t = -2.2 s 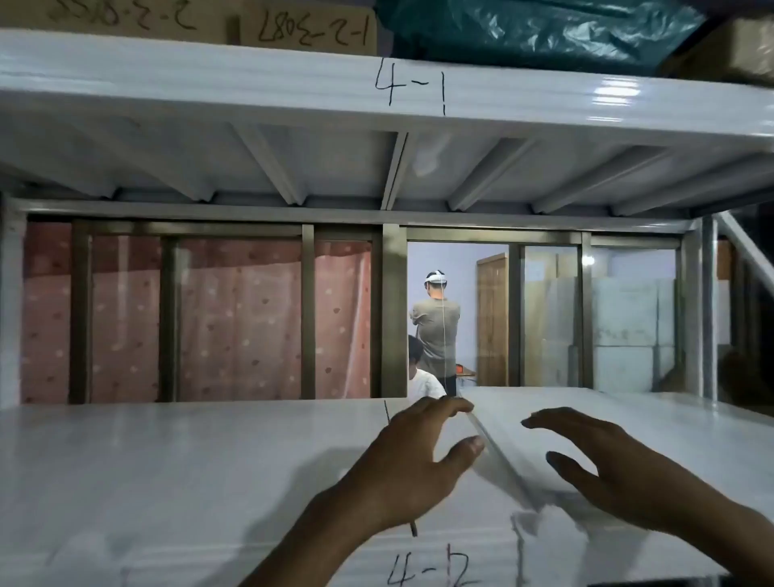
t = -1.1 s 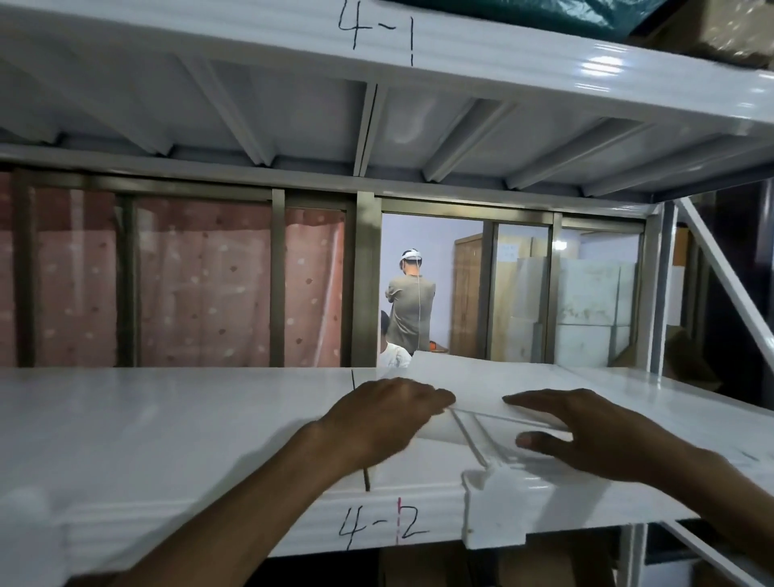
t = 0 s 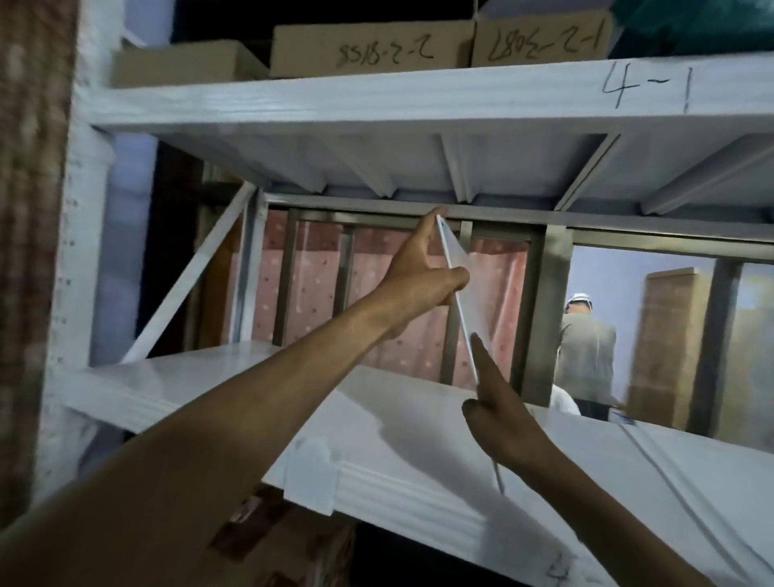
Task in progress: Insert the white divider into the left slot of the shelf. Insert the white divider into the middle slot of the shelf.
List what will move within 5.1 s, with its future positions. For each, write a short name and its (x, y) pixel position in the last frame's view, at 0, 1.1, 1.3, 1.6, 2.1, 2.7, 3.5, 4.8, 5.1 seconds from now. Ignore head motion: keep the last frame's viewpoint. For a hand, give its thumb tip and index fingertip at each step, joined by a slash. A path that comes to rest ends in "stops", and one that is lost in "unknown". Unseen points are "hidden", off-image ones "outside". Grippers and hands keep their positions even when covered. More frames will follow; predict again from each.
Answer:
white divider panel: (472, 333) (330, 296) (328, 301) (330, 303) (333, 304) (340, 319) (337, 304) (564, 336) (564, 336)
left hand: (462, 281)/(446, 208) (351, 222)/(350, 140) (350, 227)/(350, 150) (345, 234)/(352, 158) (356, 247)/(353, 168) (363, 268)/(361, 186) (364, 296)/(336, 216) outside outside
right hand: (467, 401)/(466, 331) (323, 350)/(336, 278) (323, 354)/(333, 284) (324, 356)/(338, 289) (320, 357)/(336, 290) (320, 375)/(340, 308) (289, 359)/(337, 307) outside outside

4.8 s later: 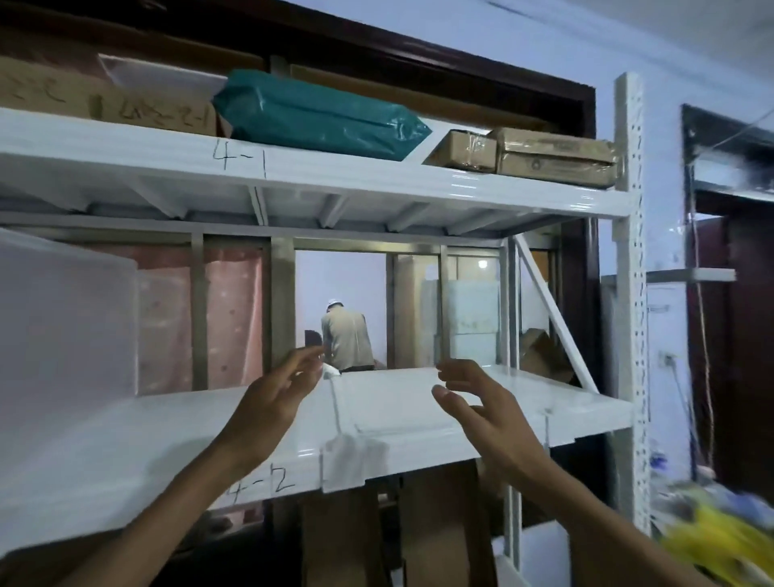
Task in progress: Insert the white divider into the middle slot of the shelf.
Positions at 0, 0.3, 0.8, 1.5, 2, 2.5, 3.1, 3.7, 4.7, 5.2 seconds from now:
white divider panel: (397, 397) (397, 397) (416, 401) (397, 368) (342, 327) (322, 332) (325, 333) stops
left hand: (316, 364)/(332, 344) (379, 362)/(383, 349) (413, 431)/(401, 414) (355, 365)/(367, 362) (352, 288)/(321, 247) (329, 268)/(322, 222) (339, 267)/(340, 221) (343, 268)/(345, 232) (347, 268)/(351, 234) (341, 270)/(342, 236)
right hand: (440, 387)/(436, 364) (478, 384)/(474, 364) (465, 428)/(452, 400) (451, 397)/(428, 372) (381, 368)/(366, 340) (334, 373)/(330, 318) (331, 381)/(330, 320) (332, 381)/(330, 322) (334, 381)/(335, 322) (333, 384)/(331, 329)

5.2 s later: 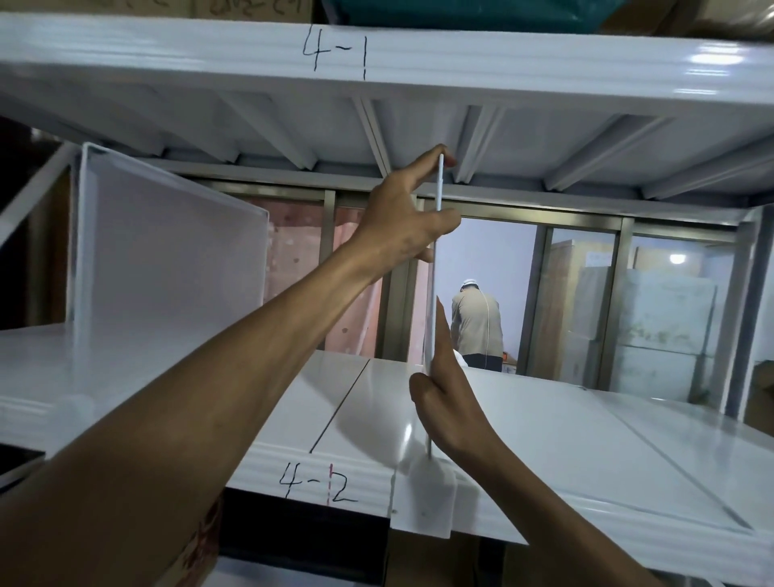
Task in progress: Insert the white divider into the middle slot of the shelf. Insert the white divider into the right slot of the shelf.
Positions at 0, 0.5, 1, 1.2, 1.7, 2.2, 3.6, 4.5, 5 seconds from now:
white divider panel: (538, 430) (538, 430) (538, 430) (538, 430) (538, 430) (538, 430) (740, 340) outside outside
left hand: (452, 217)/(461, 165) (458, 226)/(465, 173) (465, 239)/(476, 185) (464, 243)/(477, 185) (471, 246)/(467, 148) (523, 454)/(516, 407) (703, 294)/(669, 217) outside outside
right hand: (418, 380)/(428, 303) (415, 385)/(433, 310) (421, 400)/(435, 320) (408, 401)/(430, 331) (527, 458)/(525, 429) (591, 502)/(585, 466) (753, 439)/(702, 380) outside outside

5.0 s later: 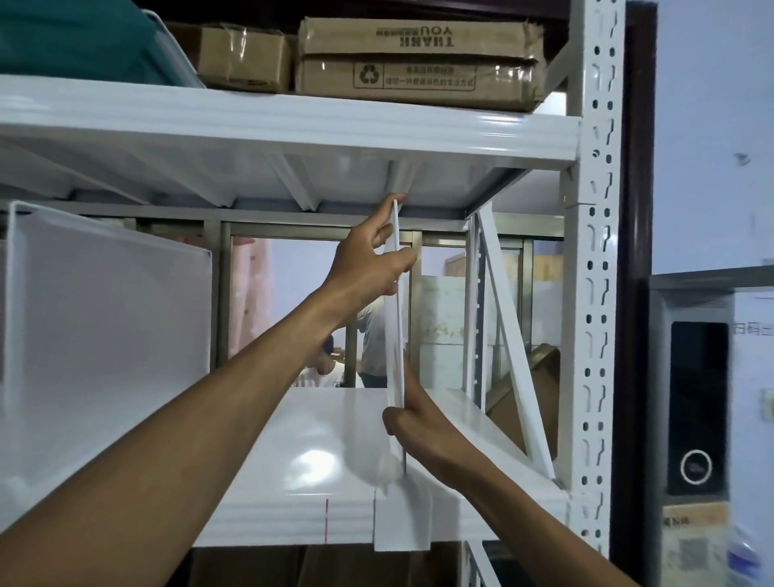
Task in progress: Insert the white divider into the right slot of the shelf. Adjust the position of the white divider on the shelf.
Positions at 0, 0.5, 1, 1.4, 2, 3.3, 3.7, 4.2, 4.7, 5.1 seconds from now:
white divider panel: (397, 336) (404, 336) (406, 352) (402, 334) (409, 332) (399, 342) (400, 344) (400, 347) (398, 339) (399, 334)
left hand: (407, 251)/(405, 193) (424, 252)/(417, 193) (431, 283)/(424, 219) (421, 256)/(418, 203) (428, 254)/(433, 202) (422, 271)/(412, 211) (424, 275)/(409, 208) (425, 282)/(412, 209) (401, 311)/(396, 279) (381, 555)/(389, 465)
right hand: (387, 419)/(386, 344) (389, 409)/(397, 342) (385, 425)/(395, 367) (381, 404)/(395, 339) (400, 416)/(399, 337) (390, 423)/(397, 361) (392, 428)/(398, 368) (386, 425)/(387, 375) (387, 514)/(393, 411) (419, 575)/(410, 477)

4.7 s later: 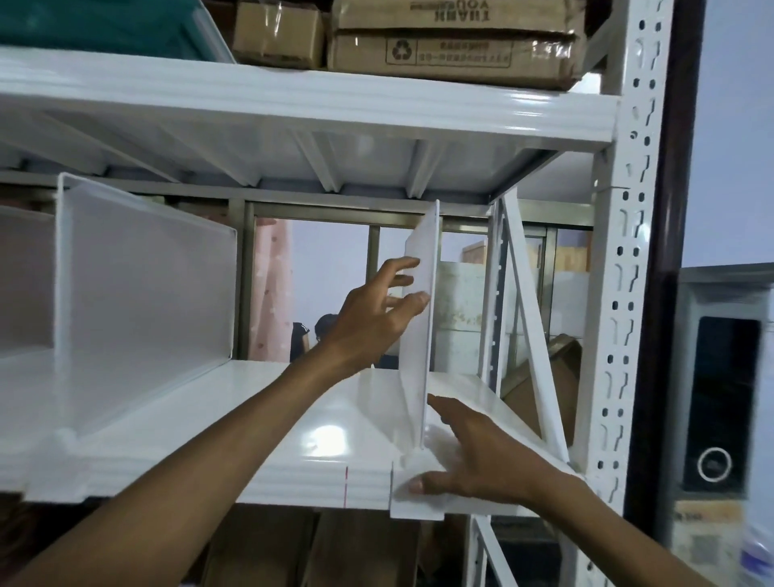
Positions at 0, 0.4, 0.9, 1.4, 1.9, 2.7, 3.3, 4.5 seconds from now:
white divider panel: (420, 321) (421, 316) (417, 312) (386, 306) (394, 308) (403, 317) stops
left hand: (426, 291)/(421, 261) (398, 523)/(407, 442) (387, 515)/(407, 440) (351, 519)/(367, 445) (357, 511)/(370, 440) (281, 531)/(305, 433) (16, 539)/(66, 469) outside/(42, 422)
right hand: (406, 485)/(412, 390) (433, 545)/(427, 454) (435, 547)/(434, 456) (392, 543)/(396, 455) (396, 544)/(392, 457) (371, 540)/(390, 455) (83, 560)/(143, 461) (83, 530)/(133, 441)

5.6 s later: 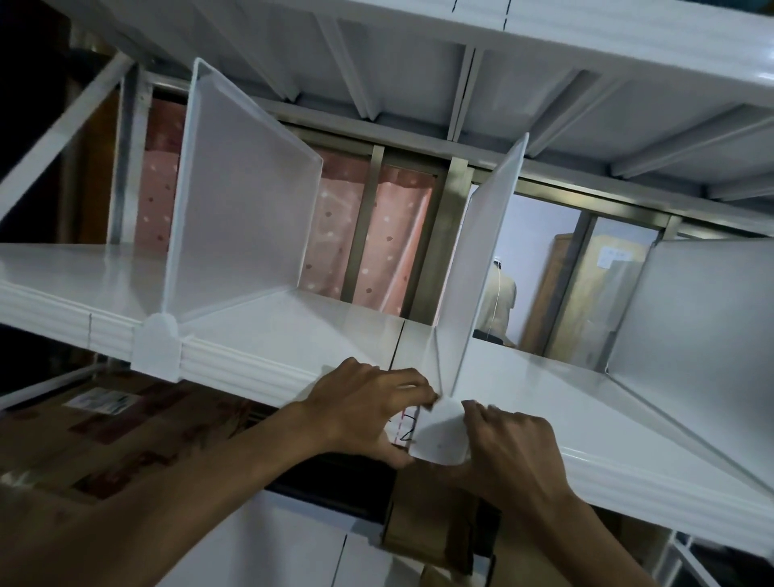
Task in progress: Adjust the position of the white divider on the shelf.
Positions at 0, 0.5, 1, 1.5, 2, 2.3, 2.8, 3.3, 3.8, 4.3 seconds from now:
white divider panel: (248, 206) (248, 206) (248, 206) (248, 206) (262, 218) (262, 216) (237, 211) (223, 201) (213, 198) (207, 200)
left hand: (418, 461)/(429, 399) (405, 459)/(419, 396) (328, 449)/(351, 389) (126, 374)/(155, 318) (135, 380)/(174, 325) (133, 378)/(161, 331) (115, 362)/(122, 322) (107, 358)/(134, 315) (95, 358)/(128, 309) (83, 357)/(122, 305)
right hand: (433, 456)/(456, 386) (434, 494)/(459, 423) (406, 468)/(436, 400) (134, 394)/(189, 326) (153, 389)/(210, 334) (161, 398)/(201, 314) (141, 382)/(165, 325) (90, 367)/(142, 309) (57, 349)/(133, 319) (68, 363)/(131, 321)

